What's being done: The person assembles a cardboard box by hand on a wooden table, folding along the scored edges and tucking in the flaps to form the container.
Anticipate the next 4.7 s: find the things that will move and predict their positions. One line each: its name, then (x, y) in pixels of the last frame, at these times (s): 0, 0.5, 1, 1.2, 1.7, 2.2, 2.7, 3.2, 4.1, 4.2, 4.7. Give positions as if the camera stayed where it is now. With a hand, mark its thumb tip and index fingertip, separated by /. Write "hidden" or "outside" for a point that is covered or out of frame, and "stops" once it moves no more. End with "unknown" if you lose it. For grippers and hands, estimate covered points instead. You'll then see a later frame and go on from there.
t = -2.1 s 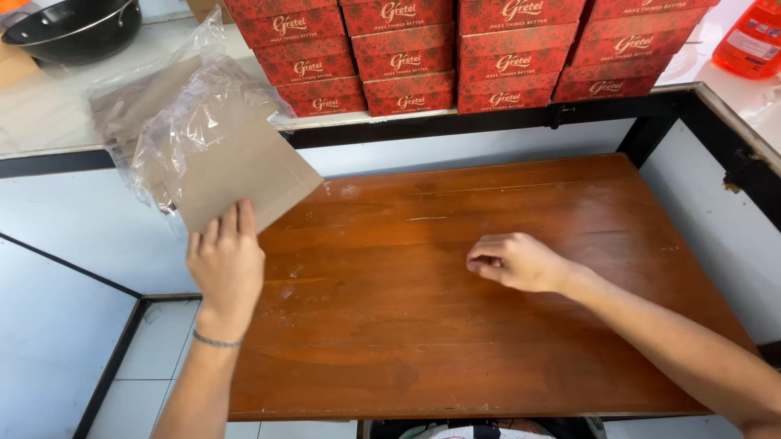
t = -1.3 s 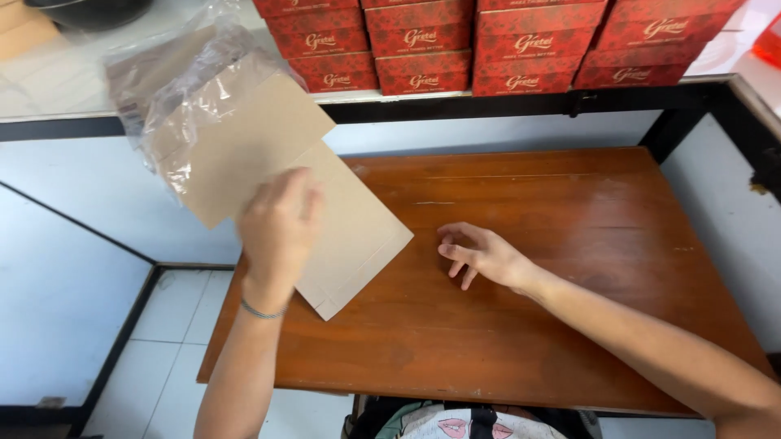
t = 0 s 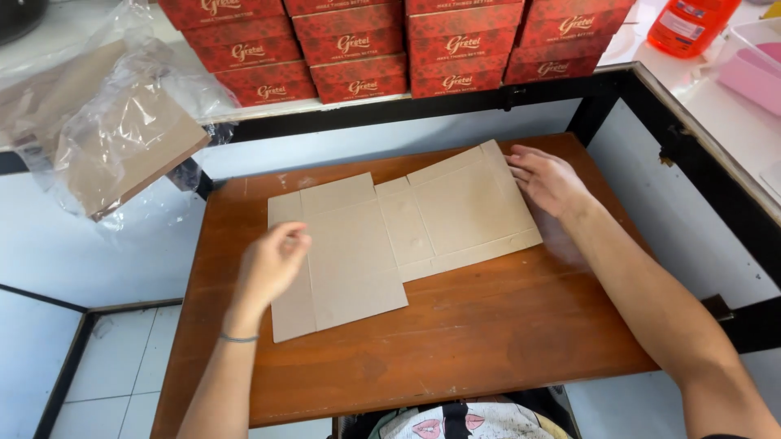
cardboard box blank with red printed side: (397, 232) (363, 250) (366, 255) (366, 255) (363, 255) (359, 257) (360, 260) (361, 258) (355, 260) (353, 259) (357, 252)
left hand: (309, 240)/(305, 229) (475, 228)/(470, 199) (470, 221)/(460, 198) (467, 219)/(459, 198) (466, 222)/(457, 200) (460, 226)/(455, 204) (462, 221)/(463, 199) (472, 223)/(463, 199) (475, 226)/(462, 195) (473, 224)/(457, 192) (453, 209)/(449, 194)
right hand: (511, 160)/(514, 147) (480, 195)/(482, 173) (475, 215)/(482, 202) (491, 220)/(493, 228) (482, 218)/(474, 208) (484, 230)/(472, 225) (474, 248)/(481, 228) (482, 256)/(489, 253) (483, 235)/(482, 189) (525, 325)/(595, 305) (470, 221)/(484, 222)

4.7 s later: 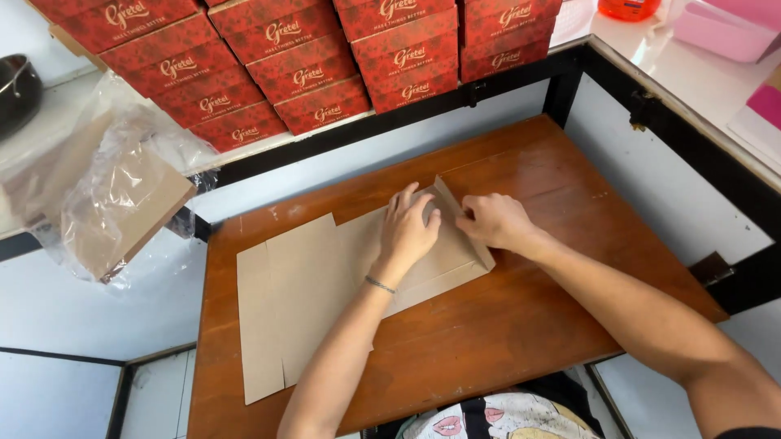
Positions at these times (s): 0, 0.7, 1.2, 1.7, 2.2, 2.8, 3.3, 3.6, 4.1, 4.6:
cardboard box blank with red printed side: (351, 271) (380, 246) (382, 247) (383, 250) (397, 242) (407, 248) (383, 261) (380, 262) stops
left hand: (436, 214)/(431, 200) (436, 218)/(439, 196) (480, 194)/(471, 179) (467, 190)/(465, 176) (430, 248)/(420, 219) (456, 246)/(440, 215) (345, 222)/(344, 207) (408, 230)/(429, 204) (439, 233)/(437, 211) (363, 215)/(349, 218)
right hand: (455, 223)/(470, 220) (490, 200)/(481, 192) (503, 220)/(498, 216) (474, 220)/(494, 203) (501, 180)/(512, 188) (461, 200)/(451, 188) (437, 248)/(432, 227) (438, 250)/(435, 228) (456, 271)/(458, 257) (444, 283)/(443, 260)

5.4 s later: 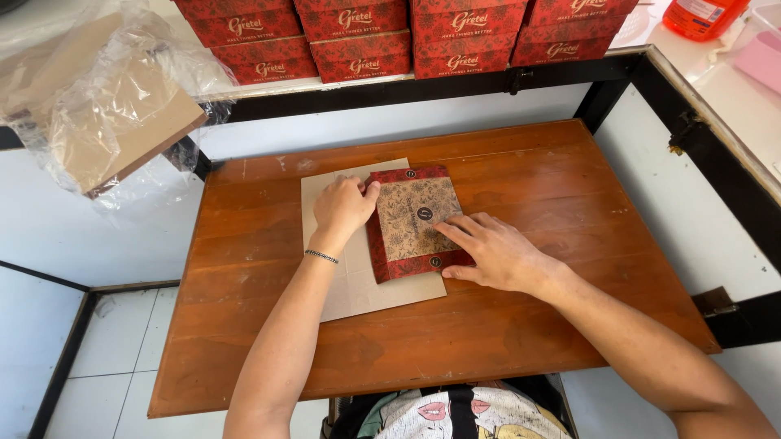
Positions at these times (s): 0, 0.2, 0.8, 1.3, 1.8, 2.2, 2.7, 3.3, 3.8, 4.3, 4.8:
cardboard box blank with red printed side: (384, 234) (391, 232) (405, 226) (446, 216) (437, 218) (408, 229) (415, 237) (414, 241) (411, 239) stops
left hand: (380, 187)/(363, 195) (387, 170)/(371, 176) (409, 173)/(393, 138) (446, 234)/(443, 203) (447, 233)/(444, 201) (452, 245)/(436, 247) (459, 305)/(457, 283) (449, 202)/(470, 182) (463, 211)/(464, 188) (459, 214)/(461, 189) (350, 204)/(329, 186)
right hand: (441, 273)/(437, 227) (454, 254)/(443, 215) (480, 222)/(478, 187) (525, 195)/(524, 191) (485, 229)/(479, 195) (459, 242)/(441, 227) (457, 233)/(453, 207) (462, 237)/(457, 222) (475, 250)/(478, 230) (478, 272)/(487, 257) (472, 271)/(489, 261)

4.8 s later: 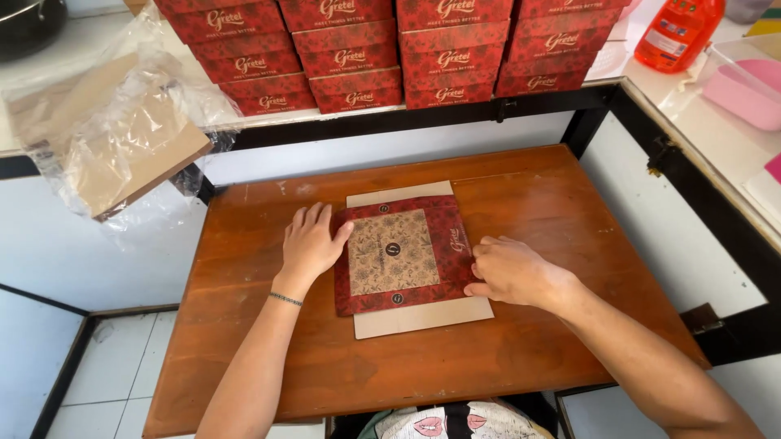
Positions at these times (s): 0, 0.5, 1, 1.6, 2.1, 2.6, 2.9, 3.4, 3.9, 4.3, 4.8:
cardboard box blank with red printed side: (406, 256) (393, 258) (388, 247) (444, 248) (454, 247) (458, 250) (467, 245) (477, 248) (486, 245) stops
left hand: (349, 226)/(329, 209) (340, 211)/(318, 192) (377, 235)/(401, 218) (388, 238)/(376, 223) (348, 225)/(331, 232) (349, 213)/(332, 203) (352, 233)/(330, 198) (376, 231)/(367, 215) (417, 266)/(417, 240) (415, 261)/(401, 232) (410, 283)/(401, 230)
right hand: (468, 290)/(485, 281) (441, 276)/(441, 252) (467, 205)/(451, 206) (568, 153)/(575, 133) (414, 289)/(414, 251) (417, 293)/(420, 255) (426, 281)/(428, 247) (404, 287)/(397, 255) (448, 253)/(438, 239) (421, 277)/(416, 262) (415, 277)/(406, 270)

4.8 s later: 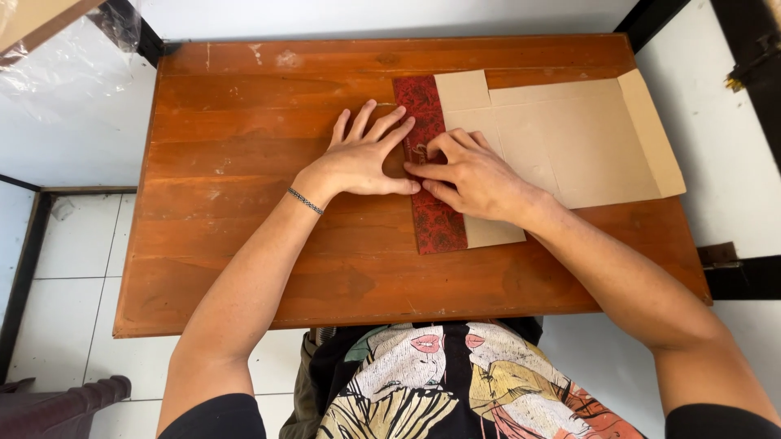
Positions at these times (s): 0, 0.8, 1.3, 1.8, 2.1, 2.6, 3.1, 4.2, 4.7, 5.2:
cardboard box blank with red printed side: (519, 152) (516, 153) (501, 155) (504, 148) (514, 146) (516, 143) (516, 145) (522, 146) stops
left hand: (420, 190)/(413, 124) (366, 83)/(366, 75) (370, 112)/(350, 68) (373, 123)/(371, 80) (382, 118)/(392, 106) (381, 147)/(393, 143) (396, 144)/(399, 130) (399, 144)/(395, 105) (398, 147)/(392, 108) (397, 144)/(401, 117)
right hand: (425, 184)/(415, 174) (434, 185)/(419, 145) (402, 232)/(384, 196) (428, 238)/(415, 179) (421, 224)/(416, 167) (426, 218)/(428, 158) (431, 207)/(427, 157) (412, 139)/(411, 115) (418, 134)/(413, 114) (416, 121)/(424, 62)

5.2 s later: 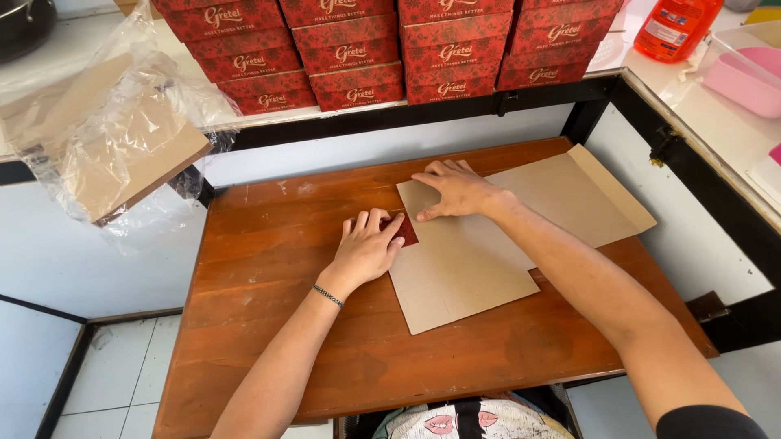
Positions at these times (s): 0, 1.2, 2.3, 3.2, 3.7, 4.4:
cardboard box blank with red printed side: (503, 228) (503, 232) (503, 234) (446, 264) stops
left hand: (399, 241)/(401, 221) (415, 238)/(411, 217) (421, 249)/(412, 218) (434, 258)/(430, 228) (435, 258)/(428, 223) (437, 254)/(432, 219)
right hand: (413, 222)/(414, 179) (427, 232)/(425, 210) (470, 217)/(475, 200) (442, 221)/(436, 193) (451, 230)/(448, 227) (453, 226)/(459, 224)

